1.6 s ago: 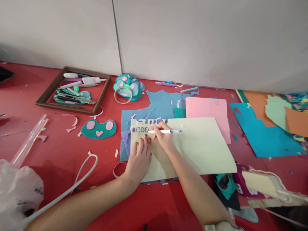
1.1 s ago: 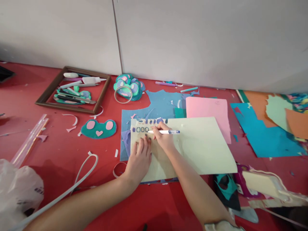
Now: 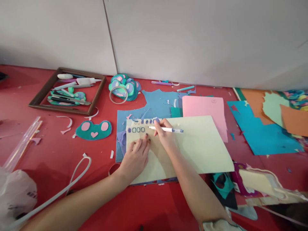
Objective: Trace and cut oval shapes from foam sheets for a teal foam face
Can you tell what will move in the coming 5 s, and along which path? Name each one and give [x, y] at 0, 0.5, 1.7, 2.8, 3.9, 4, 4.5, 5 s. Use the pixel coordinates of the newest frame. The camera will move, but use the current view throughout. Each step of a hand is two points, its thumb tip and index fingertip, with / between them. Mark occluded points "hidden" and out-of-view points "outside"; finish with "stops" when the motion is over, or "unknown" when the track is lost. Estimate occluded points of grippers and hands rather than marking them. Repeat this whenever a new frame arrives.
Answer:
right hand: [154, 121]/[158, 130] [152, 124]/[156, 131] [153, 124]/[157, 131] [151, 126]/[157, 133] [152, 127]/[158, 133] [152, 127]/[158, 134] [153, 125]/[159, 133] [152, 124]/[156, 132]

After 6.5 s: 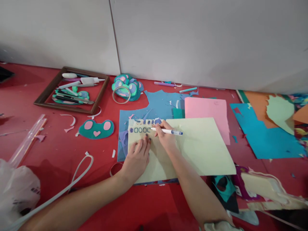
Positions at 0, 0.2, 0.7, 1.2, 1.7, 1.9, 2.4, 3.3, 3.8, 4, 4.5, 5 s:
white pen with blue end: [167, 131] [166, 131] [167, 131] [166, 131] [176, 127] [176, 125] [175, 130] [172, 129] stops
left hand: [147, 153]/[149, 141] [147, 153]/[149, 141] [147, 153]/[149, 141] [147, 154]/[150, 140] [149, 153]/[152, 141] [150, 154]/[153, 142] [162, 152]/[157, 139] stops
right hand: [156, 124]/[159, 132] [155, 124]/[159, 133] [156, 126]/[160, 133] [154, 126]/[160, 134] [166, 120]/[169, 128] [166, 118]/[169, 127] [162, 124]/[165, 127] [159, 125]/[162, 128] [159, 125]/[164, 131] stops

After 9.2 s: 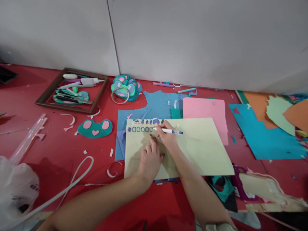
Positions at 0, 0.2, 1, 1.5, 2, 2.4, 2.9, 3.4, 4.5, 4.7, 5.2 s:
white pen with blue end: [168, 131] [168, 130] [168, 131] [168, 131] [169, 130] [168, 131] [175, 128] [174, 129] stops
right hand: [157, 125]/[161, 131] [157, 124]/[161, 131] [157, 125]/[161, 132] [157, 126]/[162, 132] [157, 126]/[162, 133] [156, 127]/[162, 133] [163, 121]/[168, 128] [162, 123]/[166, 130] stops

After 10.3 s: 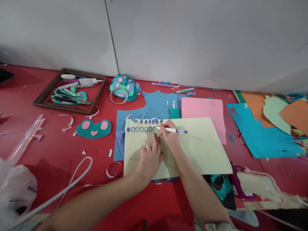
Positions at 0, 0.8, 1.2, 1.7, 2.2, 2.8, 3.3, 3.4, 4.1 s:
white pen with blue end: [171, 130] [171, 130] [172, 131] [172, 131] [172, 130] [172, 130] [170, 130] [170, 130] [179, 127]
right hand: [160, 124]/[164, 131] [161, 124]/[165, 131] [161, 125]/[167, 132] [161, 125]/[166, 132] [160, 126]/[166, 133] [160, 125]/[165, 132] [159, 125]/[165, 133] [159, 125]/[165, 133] [168, 120]/[172, 128]

